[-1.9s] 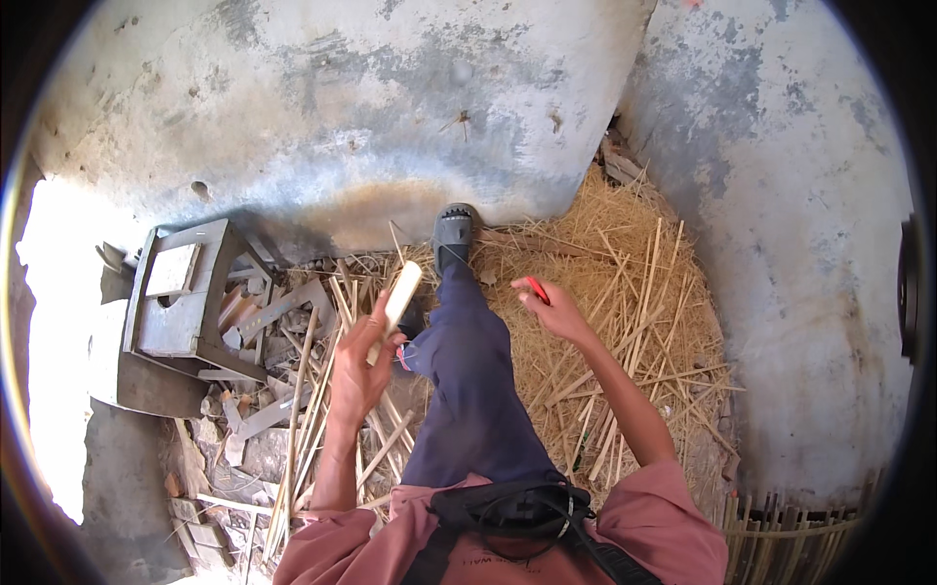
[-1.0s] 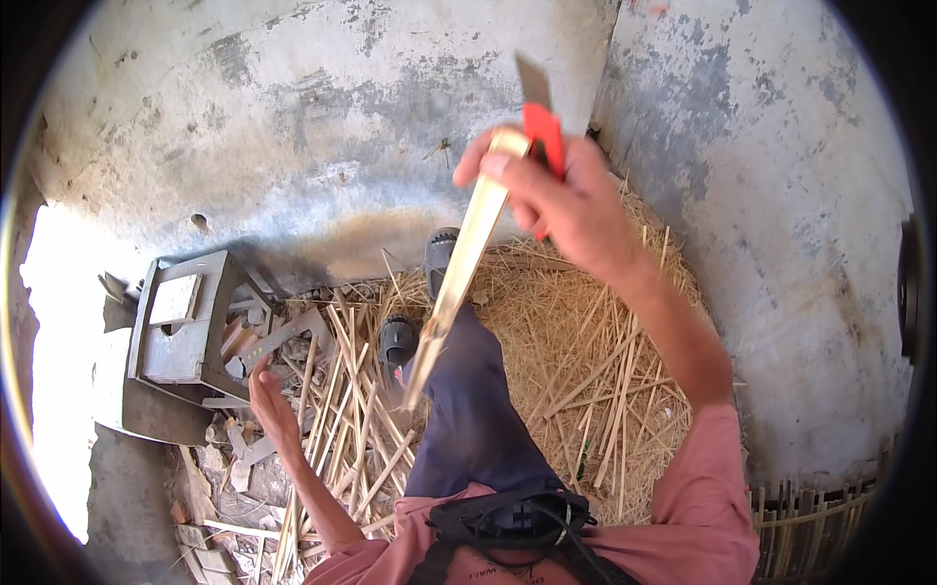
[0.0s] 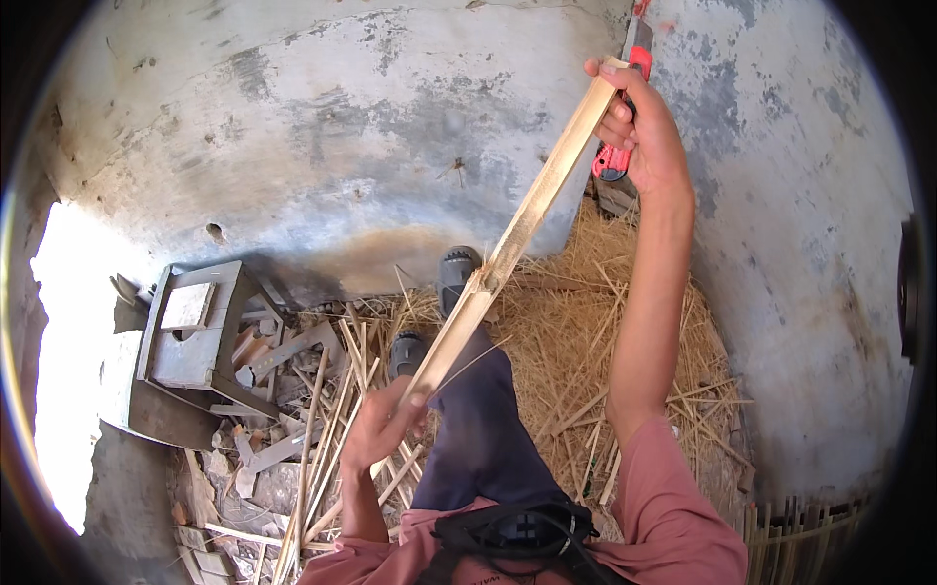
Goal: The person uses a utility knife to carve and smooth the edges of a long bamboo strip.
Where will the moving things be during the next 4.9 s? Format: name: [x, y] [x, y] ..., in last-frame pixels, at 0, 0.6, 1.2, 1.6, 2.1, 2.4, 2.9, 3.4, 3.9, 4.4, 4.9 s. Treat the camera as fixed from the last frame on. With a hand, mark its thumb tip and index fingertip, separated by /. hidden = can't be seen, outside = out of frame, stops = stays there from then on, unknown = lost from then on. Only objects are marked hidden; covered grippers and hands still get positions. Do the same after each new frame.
long bamboo strip: [483, 284] [505, 341] [467, 387] [453, 396] [463, 400] [458, 393] [447, 377] stops
red utility knife: [630, 91] [631, 197] [590, 217] [559, 243] [551, 292] [526, 309] [479, 367] [482, 371] stops
left hand: [420, 395]/[428, 397] [441, 436]/[444, 432] [465, 398]/[470, 411] [449, 408]/[453, 422] [458, 410]/[466, 420] [453, 400]/[463, 414] [435, 387]/[455, 409] [435, 383]/[457, 416] [455, 395]/[460, 401] [475, 406]/[465, 389] [472, 407]/[462, 410]
right hand: [605, 70]/[577, 69] [619, 162]/[593, 163] [567, 190]/[542, 190] [543, 227]/[514, 219] [515, 294]/[505, 269] [516, 319]/[504, 303] [465, 381]/[473, 356] [466, 386]/[472, 359] [466, 390]/[468, 362] [469, 386]/[472, 361] [467, 385]/[476, 362]

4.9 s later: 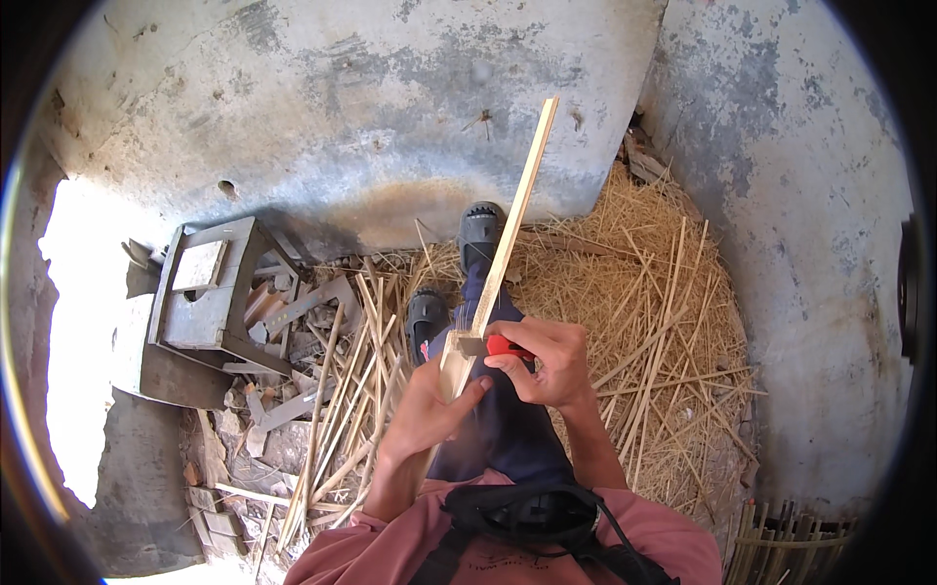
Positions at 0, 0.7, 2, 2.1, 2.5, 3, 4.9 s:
long bamboo strip: [463, 345] [464, 363] [467, 360] [473, 357] [483, 352] [482, 352] [466, 379]
red utility knife: [499, 347] [528, 300] [629, 252] [590, 280] [522, 346] [518, 347] [562, 228]
left hand: [489, 380]/[478, 382] [484, 399]/[476, 384] [491, 388]/[459, 360] [496, 387]/[463, 359] [501, 377]/[463, 344] [501, 376]/[483, 357] [479, 402]/[467, 392]
right hand: [486, 357]/[497, 332] [514, 313]/[526, 291] [626, 257]/[614, 252] [586, 284]/[577, 279] [510, 357]/[518, 340] [505, 359]/[513, 341] [558, 228]/[560, 222]

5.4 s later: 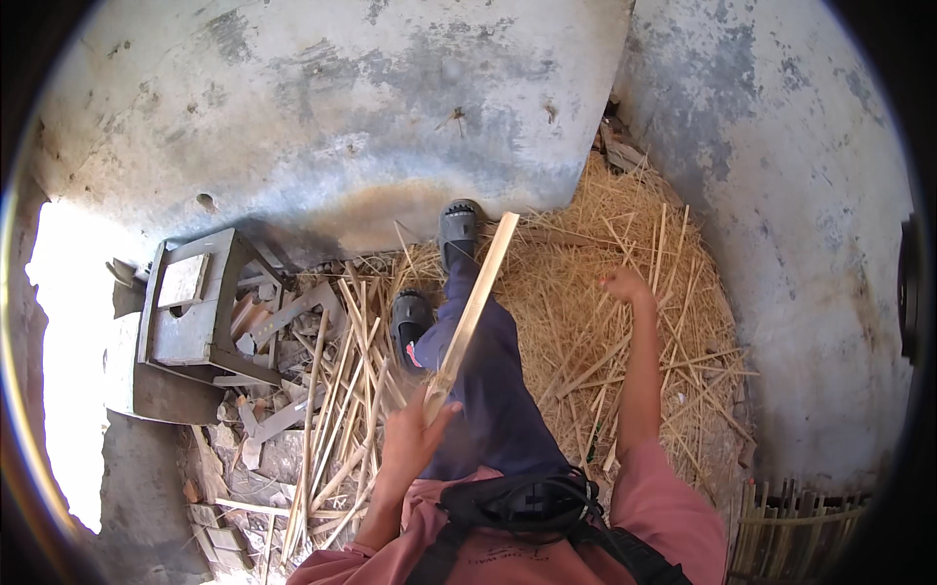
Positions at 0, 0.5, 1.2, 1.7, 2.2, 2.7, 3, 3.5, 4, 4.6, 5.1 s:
long bamboo strip: [441, 383] [447, 359] [454, 348] [464, 348] [468, 351] [465, 385] [459, 385] [435, 390] [451, 377] [457, 385] [467, 379]
red utility knife: [532, 260] [538, 297] [493, 343] [501, 343] [506, 345] [544, 288] [540, 272] [551, 321] [556, 347] [570, 280] [570, 278]
left hand: [453, 407]/[435, 393] [465, 376]/[438, 365] [473, 369]/[438, 353] [480, 369]/[456, 363] [482, 374]/[460, 366] [481, 397]/[460, 387] [473, 398]/[453, 390] [450, 408]/[435, 398] [459, 395]/[453, 416] [448, 403]/[446, 429] [478, 403]/[468, 415]
right hand: [592, 267]/[601, 274] [532, 303]/[534, 290] [484, 355]/[489, 333] [492, 353]/[498, 333] [497, 352]/[505, 335] [536, 296]/[543, 283] [533, 279]/[539, 266] [629, 226]/[632, 225] [542, 324]/[534, 329] [557, 270]/[535, 250] [528, 278]/[528, 256]

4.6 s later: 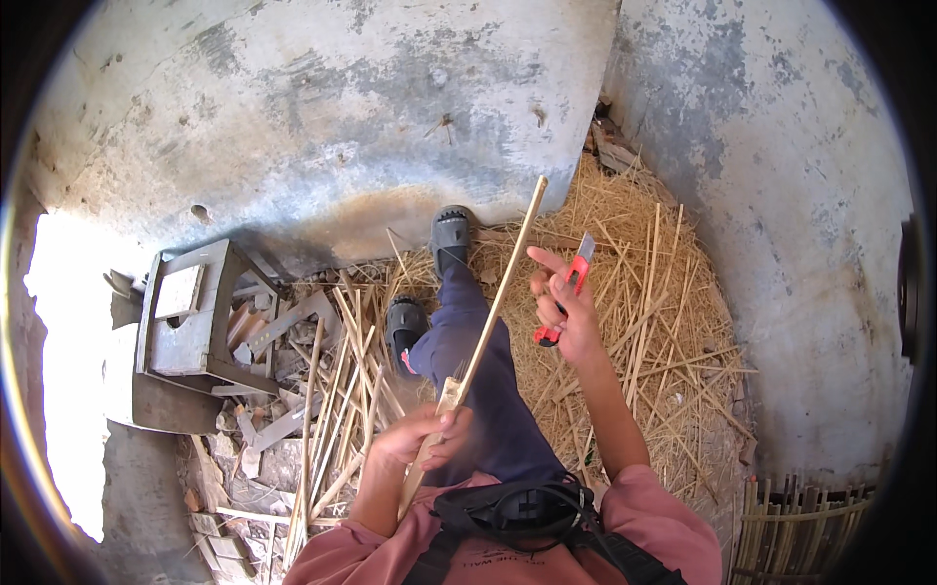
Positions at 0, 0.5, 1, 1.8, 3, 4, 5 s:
long bamboo strip: [454, 390] [464, 385] [465, 393] [462, 387] [460, 370] [468, 379] [476, 372]
red utility knife: [570, 285] [568, 284] [574, 279] [574, 283] [512, 365] [501, 381] [510, 366]
left hand: [444, 408]/[443, 434] [476, 409]/[465, 420] [452, 393]/[472, 426] [469, 407]/[467, 403] [456, 383]/[446, 394] [493, 403]/[477, 380] [493, 393]/[476, 379]
right hand: [556, 275]/[534, 255] [526, 284]/[526, 261] [539, 280]/[533, 262] [536, 287]/[533, 254] [507, 378]/[499, 361] [502, 393]/[491, 377] [510, 376]/[500, 367]

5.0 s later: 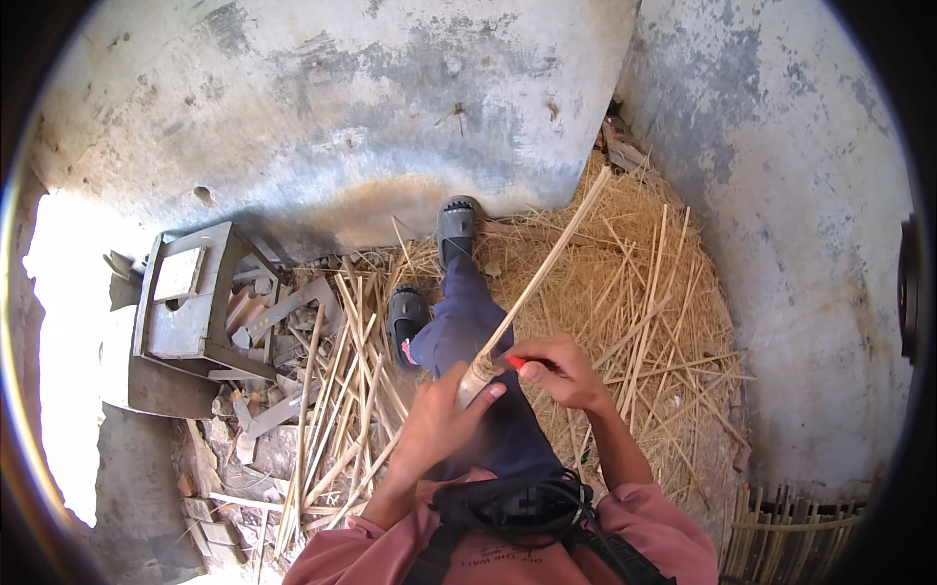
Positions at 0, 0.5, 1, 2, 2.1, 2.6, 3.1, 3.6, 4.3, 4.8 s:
long bamboo strip: [482, 367] [482, 370] [480, 367] [481, 368] [483, 364] [487, 374] [506, 383] [504, 392] [504, 401] [474, 373]
red utility knife: [517, 363] [507, 375] [502, 363] [517, 367] [526, 362] [598, 323] [590, 323] [588, 326] [591, 332] [555, 343]
left hand: [498, 389]/[481, 373] [497, 392]/[486, 372] [492, 387]/[476, 373] [501, 390]/[463, 379] [501, 389]/[462, 379] [505, 396]/[461, 391] [503, 391]/[498, 420] [480, 378]/[488, 435] [485, 393]/[494, 435] [485, 390]/[474, 392]
right hand: [517, 372]/[506, 362] [507, 385]/[500, 371] [503, 372]/[495, 363] [514, 380]/[513, 356] [522, 373]/[521, 349] [555, 327]/[560, 296] [553, 329]/[552, 302] [558, 340]/[545, 310] [565, 355]/[547, 322] [548, 355]/[543, 330]

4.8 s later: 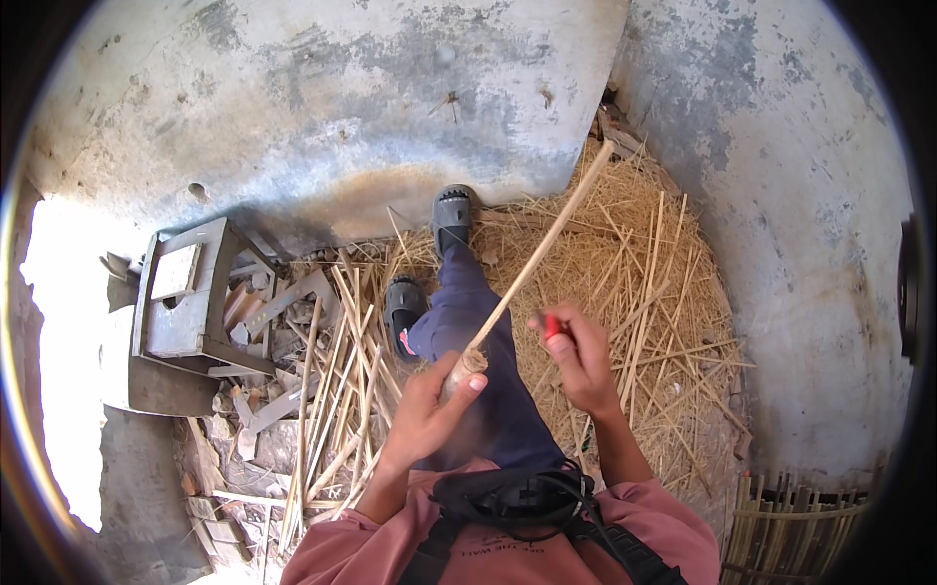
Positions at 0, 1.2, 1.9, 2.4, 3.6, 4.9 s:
long bamboo strip: [471, 360] [481, 353] [481, 350] [476, 374] [477, 387] [461, 361]
red utility knife: [552, 328] [510, 346] [511, 337] [578, 261] [597, 270] [532, 334]
left hand: [482, 377]/[471, 380] [492, 380]/[458, 365] [491, 376]/[453, 366] [483, 391]/[452, 386] [456, 387]/[472, 424] [476, 379]/[451, 367]
right hand: [545, 340]/[540, 315] [504, 356]/[511, 333] [503, 346]/[512, 326] [573, 264]/[577, 249] [581, 274]/[559, 241] [525, 346]/[524, 325]

